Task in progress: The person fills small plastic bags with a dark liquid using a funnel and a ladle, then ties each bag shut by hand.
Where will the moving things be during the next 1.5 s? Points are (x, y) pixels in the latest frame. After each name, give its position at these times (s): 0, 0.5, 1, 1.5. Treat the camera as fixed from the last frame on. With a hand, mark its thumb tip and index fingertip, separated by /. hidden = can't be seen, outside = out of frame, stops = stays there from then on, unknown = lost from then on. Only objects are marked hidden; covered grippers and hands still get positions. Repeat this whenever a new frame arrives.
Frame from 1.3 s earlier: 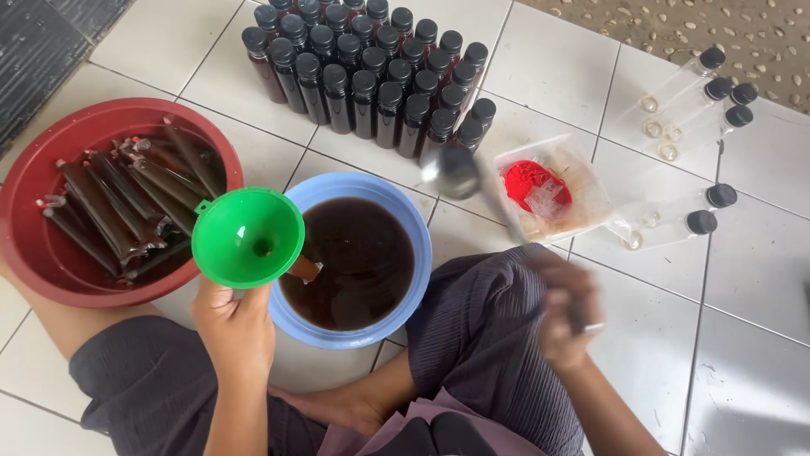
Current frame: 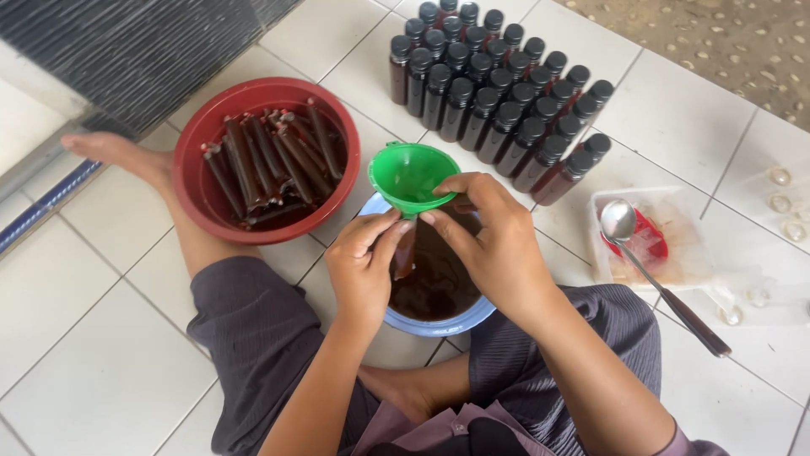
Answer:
green plastic funnel: (413, 180) (643, 225) (617, 234) (617, 234)
small plastic bag of dark liquid: (405, 251) (425, 250) (447, 255) (430, 255)
left hand: (407, 221)/(404, 214) (422, 230)/(424, 228) (449, 242)/(451, 233) (423, 245)/(426, 233)
right hand: (426, 215)/(442, 193) (627, 242)/(652, 242) (458, 257)/(460, 234) (436, 246)/(437, 245)

